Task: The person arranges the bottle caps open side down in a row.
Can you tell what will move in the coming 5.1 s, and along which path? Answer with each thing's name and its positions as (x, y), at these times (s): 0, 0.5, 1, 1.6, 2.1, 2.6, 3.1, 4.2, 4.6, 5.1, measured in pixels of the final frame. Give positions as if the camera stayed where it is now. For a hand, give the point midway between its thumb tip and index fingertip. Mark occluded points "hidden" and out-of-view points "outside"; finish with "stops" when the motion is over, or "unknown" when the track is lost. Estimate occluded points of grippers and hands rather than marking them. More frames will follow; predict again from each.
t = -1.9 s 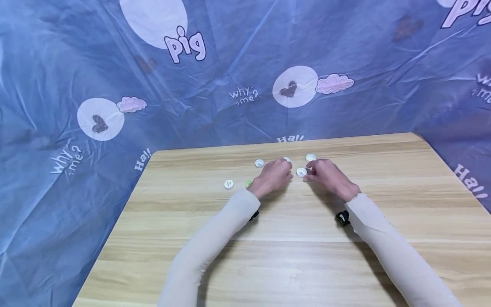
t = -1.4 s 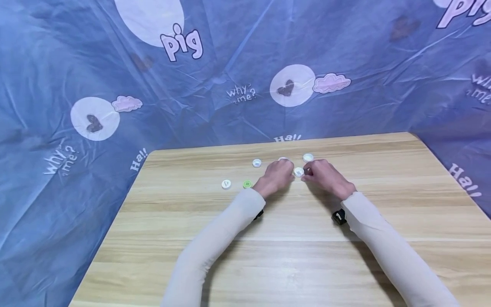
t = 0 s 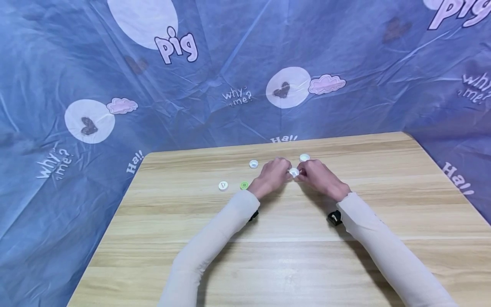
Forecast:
white bottle cap: (294, 172) (288, 170) (279, 168) (272, 172) (271, 173) (270, 173) (267, 173) (268, 172) (265, 173) (264, 175)
left hand: (297, 177) (292, 172) (283, 170) (276, 174) (272, 174) (269, 175) (268, 174) (269, 173) (266, 173) (266, 176)
right hand: (303, 176) (297, 172) (286, 171) (280, 174) (278, 174) (278, 175) (275, 177) stops

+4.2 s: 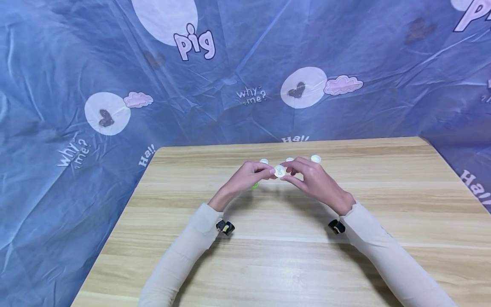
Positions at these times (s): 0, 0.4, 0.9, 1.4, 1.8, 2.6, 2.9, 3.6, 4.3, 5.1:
right hand: (287, 174) (286, 176) (286, 178) (285, 179) (287, 177) (287, 180) stops

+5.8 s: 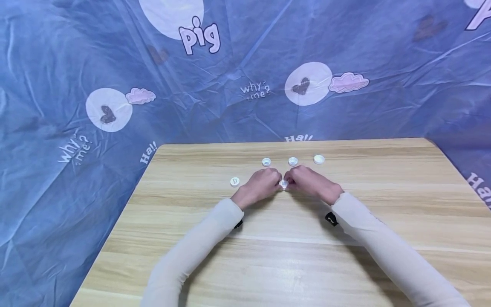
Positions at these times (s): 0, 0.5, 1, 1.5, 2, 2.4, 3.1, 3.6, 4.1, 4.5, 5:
left hand: (286, 187) (285, 187) (286, 188) (283, 190) (280, 185) (273, 178) (262, 169) (264, 166) (265, 165) stops
right hand: (292, 188) (293, 189) (293, 190) (297, 192) (302, 190) (296, 183) (281, 168) (277, 167) stops

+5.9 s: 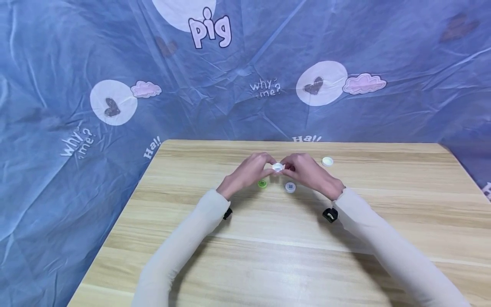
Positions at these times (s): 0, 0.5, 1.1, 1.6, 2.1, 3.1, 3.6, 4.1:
white bottle cap: (278, 167) (286, 171) (292, 177) (293, 177) (292, 175) stops
left hand: (283, 170) (291, 173) (296, 179) (296, 178) (293, 175) stops
right hand: (286, 170) (293, 174) (299, 182) stops

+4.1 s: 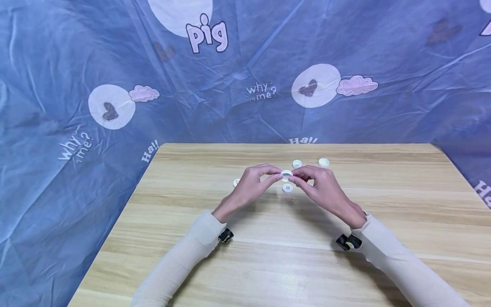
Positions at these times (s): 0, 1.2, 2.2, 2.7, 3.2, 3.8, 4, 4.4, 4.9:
white bottle cap: (286, 175) (287, 177) (290, 174) (298, 175) (310, 177) (318, 182) (320, 182) (322, 185) (322, 188)
left hand: (288, 176) (290, 177) (296, 177) (301, 177) (316, 179) (320, 186) (322, 186) (323, 187) (324, 190)
right hand: (296, 179) (295, 181) (299, 181) (305, 180) (318, 181) (327, 185) (329, 186) (330, 188) (330, 192)

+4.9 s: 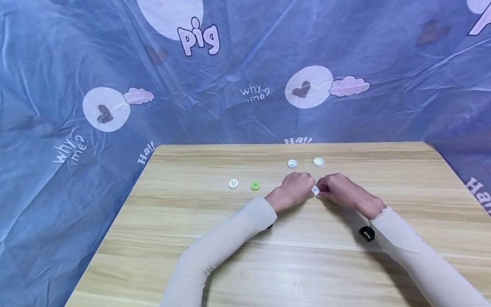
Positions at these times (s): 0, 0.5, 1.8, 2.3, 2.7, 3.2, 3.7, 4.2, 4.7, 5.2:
white bottle cap: (292, 164) (292, 164) (292, 164) (292, 164) (292, 164) (289, 165) (285, 170) (285, 176) stops
left hand: (317, 192) (318, 194) (290, 170) (291, 168) (292, 168) (291, 170) (289, 171) (289, 177) (287, 178) (283, 176)
right hand: (323, 194) (323, 195) (307, 169) (304, 170) (302, 170) (299, 169) (294, 172) (293, 179) stops

